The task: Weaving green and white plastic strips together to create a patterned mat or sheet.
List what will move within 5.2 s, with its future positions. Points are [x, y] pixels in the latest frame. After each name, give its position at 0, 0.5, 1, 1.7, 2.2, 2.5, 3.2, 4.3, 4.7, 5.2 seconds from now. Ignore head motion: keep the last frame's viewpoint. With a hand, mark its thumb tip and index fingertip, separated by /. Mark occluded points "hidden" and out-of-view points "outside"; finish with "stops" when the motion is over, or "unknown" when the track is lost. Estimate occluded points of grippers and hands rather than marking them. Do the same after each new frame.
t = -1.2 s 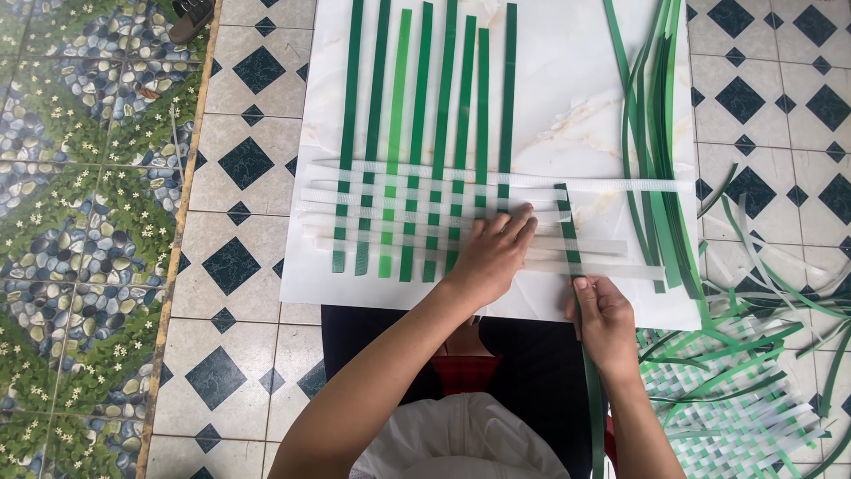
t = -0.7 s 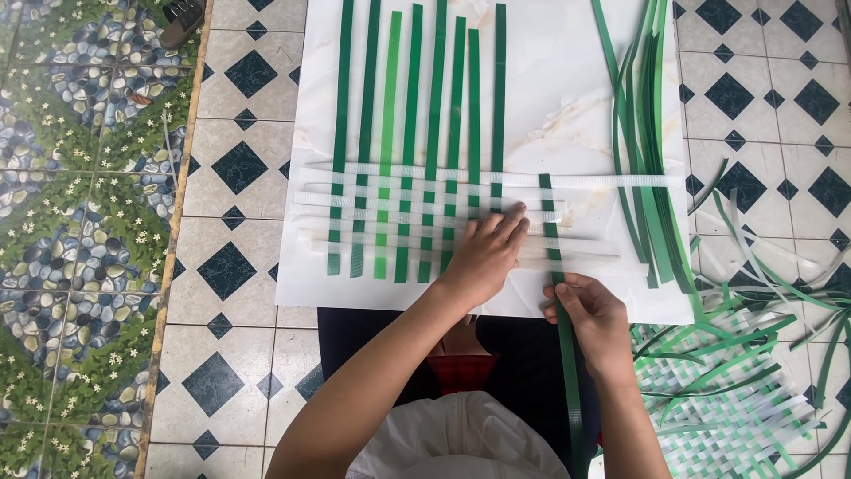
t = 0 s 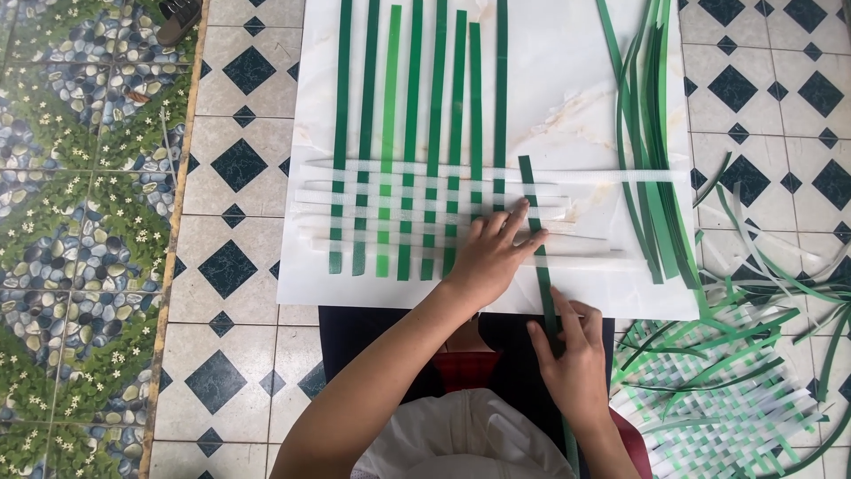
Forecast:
dark green plastic strip: [548, 303] [543, 282] [533, 227] [535, 200] [537, 187] [532, 174] [534, 160] [529, 144] [528, 141] [515, 139]
left hand: [501, 251]/[544, 230] [506, 248]/[542, 232] [517, 256]/[541, 233] [517, 258]/[545, 232] [518, 259]/[545, 232] [516, 260]/[544, 231] [509, 250]/[497, 187] [506, 257]/[490, 188] stops
right hand: [533, 330]/[554, 295] [553, 389]/[563, 358] [529, 305]/[542, 275] [538, 293]/[548, 281] [542, 313]/[544, 289] [538, 298]/[542, 273] [532, 307]/[538, 282] [538, 284]/[543, 160] [523, 279]/[527, 158] [506, 275]/[508, 157]

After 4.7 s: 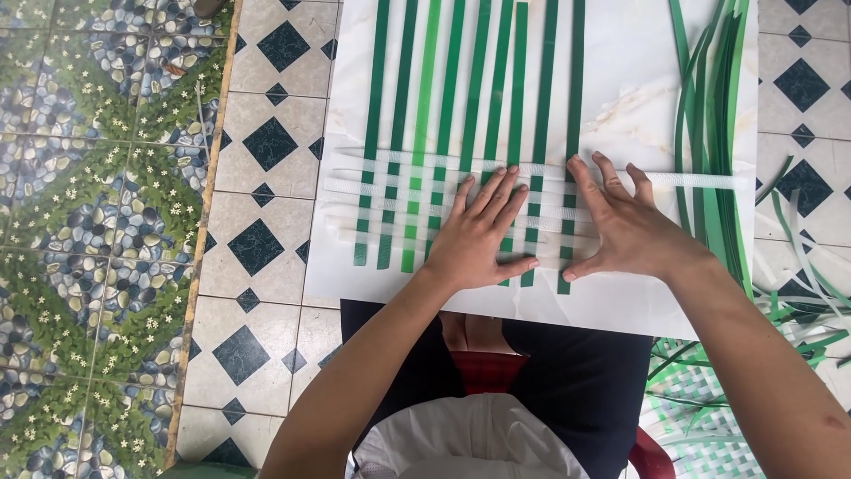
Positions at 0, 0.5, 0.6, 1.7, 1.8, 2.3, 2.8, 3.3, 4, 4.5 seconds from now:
left hand: [539, 263]/[528, 189] [540, 262]/[527, 188] [540, 263]/[527, 189] [539, 274]/[527, 191] [540, 274]/[528, 191] [537, 274]/[529, 190] [541, 273]/[529, 190] [548, 271]/[538, 185] [390, 272]/[373, 133] [450, 258]/[438, 155]
right hand: [556, 290]/[571, 160] [538, 285]/[550, 158] [537, 286]/[552, 158] [538, 288]/[549, 161] [538, 288]/[549, 161] [537, 289]/[552, 163] [543, 288]/[557, 157] [587, 279]/[631, 129] [556, 290]/[572, 153] [517, 269]/[561, 151]

